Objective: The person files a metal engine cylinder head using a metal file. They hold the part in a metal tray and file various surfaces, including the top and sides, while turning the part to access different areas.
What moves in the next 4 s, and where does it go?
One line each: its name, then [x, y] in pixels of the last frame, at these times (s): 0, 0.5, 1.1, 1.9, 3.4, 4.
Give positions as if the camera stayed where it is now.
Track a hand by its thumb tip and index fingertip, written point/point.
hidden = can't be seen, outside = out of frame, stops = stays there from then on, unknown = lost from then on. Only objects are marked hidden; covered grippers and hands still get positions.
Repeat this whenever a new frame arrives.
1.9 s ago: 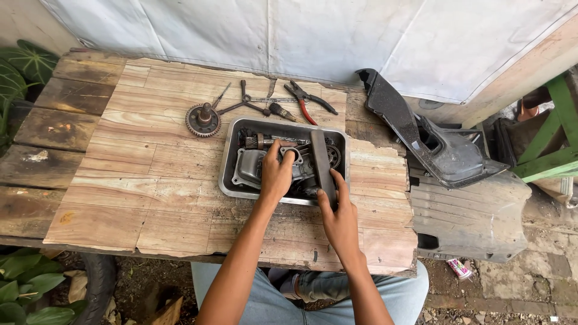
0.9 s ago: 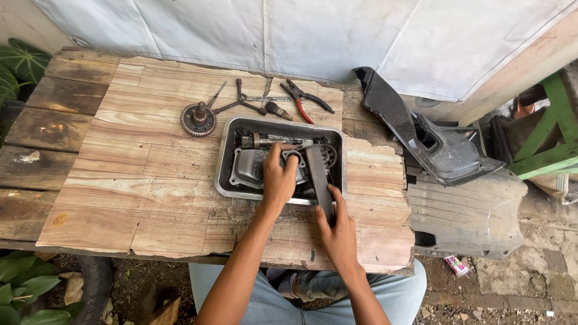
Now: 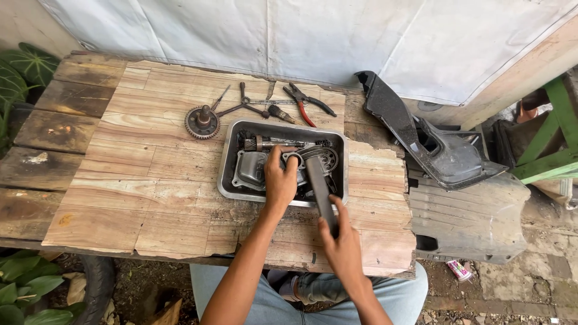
long flat dark file (wire-brush-like tool): [322, 196] [340, 186] [335, 181] [325, 168] [329, 179] [332, 179]
left hand: [294, 160]/[295, 153] [294, 160]/[295, 153] [294, 162]/[298, 153] [294, 162]/[299, 153] [299, 159]/[305, 150] [295, 157]/[305, 147]
right hand: [320, 221]/[328, 196] [335, 208]/[345, 186] [328, 203]/[338, 179] [317, 189]/[328, 166] [325, 203]/[335, 180] [326, 202]/[337, 179]

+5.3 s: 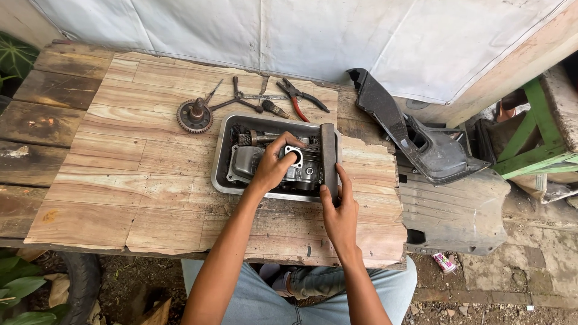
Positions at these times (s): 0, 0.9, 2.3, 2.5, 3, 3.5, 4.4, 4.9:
long flat dark file (wire-brush-like tool): [330, 162] [324, 154] [311, 154] [314, 154] [323, 154] [333, 156] [310, 153] [322, 152]
left hand: [294, 159]/[304, 150] [294, 157]/[302, 150] [296, 147]/[295, 132] [303, 143]/[298, 129] [299, 144]/[304, 139] [297, 142]/[303, 148] [295, 141]/[298, 146] [293, 140]/[297, 147]
right hand: [324, 188]/[335, 164] [316, 176]/[330, 153] [305, 180]/[318, 155] [306, 178]/[320, 154] [316, 177]/[330, 153] [329, 175]/[337, 159] [301, 180]/[314, 154] [312, 175]/[326, 149]

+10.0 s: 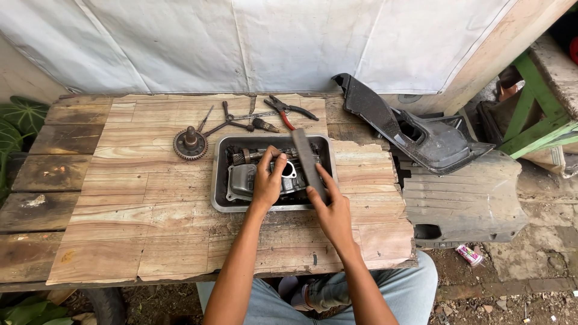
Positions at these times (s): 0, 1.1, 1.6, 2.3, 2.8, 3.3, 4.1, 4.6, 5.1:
right hand: [305, 188]/[313, 163] [318, 189]/[316, 168] [305, 197]/[315, 172] [307, 192]/[314, 167] [308, 195]/[315, 169] [313, 192]/[321, 168] [304, 186]/[312, 161] [306, 184]/[313, 160] [305, 190]/[314, 164]

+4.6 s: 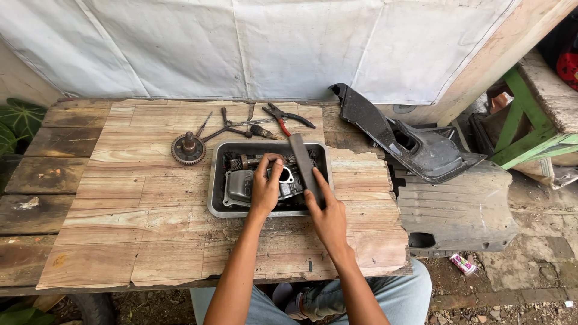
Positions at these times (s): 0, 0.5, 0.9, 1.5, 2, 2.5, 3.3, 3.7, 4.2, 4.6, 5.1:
long flat dark file (wire-brush-like tool): [306, 172] [307, 173] [317, 175] [307, 179] [307, 179] [303, 180] [320, 176] [299, 180] [321, 176] stops
left hand: [280, 162]/[284, 165] [280, 162]/[284, 165] [279, 161]/[284, 165] [280, 161]/[285, 165] [279, 162]/[284, 165] [278, 162]/[283, 165] [278, 162]/[284, 165] [278, 162]/[283, 165] [279, 162]/[284, 166] [277, 161]/[282, 164] [266, 159]/[271, 159]
right hand: [304, 191]/[311, 167] [303, 197]/[311, 171] [312, 199]/[320, 173] [304, 200]/[313, 175] [303, 203]/[313, 178] [300, 202]/[308, 177] [323, 191]/[324, 176] [296, 201]/[301, 178] [317, 195]/[321, 176] stops

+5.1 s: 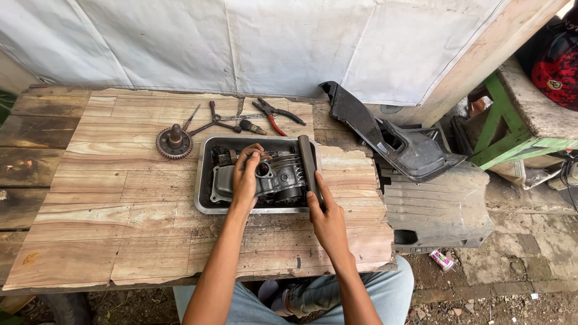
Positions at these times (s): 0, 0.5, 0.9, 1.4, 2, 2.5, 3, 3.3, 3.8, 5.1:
long flat dark file (wire-brush-like tool): [310, 173] [303, 183] [300, 180] [303, 181] [305, 183] [305, 183] [298, 181] [301, 176] [304, 173] [301, 171]
left hand: [257, 155]/[262, 156] [252, 157]/[253, 150] [248, 161]/[250, 155] [254, 159]/[262, 157] [272, 153]/[269, 159] [269, 151]/[267, 177] [257, 155]/[274, 165] [262, 156]/[273, 165] [266, 149]/[268, 171] [266, 148]/[269, 173]
right hand: [308, 194]/[311, 174] [299, 192]/[307, 172] [296, 188]/[303, 169] [301, 191]/[308, 170] [302, 196]/[308, 173] [302, 203]/[308, 179] [295, 206]/[303, 178] [299, 201]/[306, 176] [300, 195]/[308, 170] [303, 192]/[306, 171]

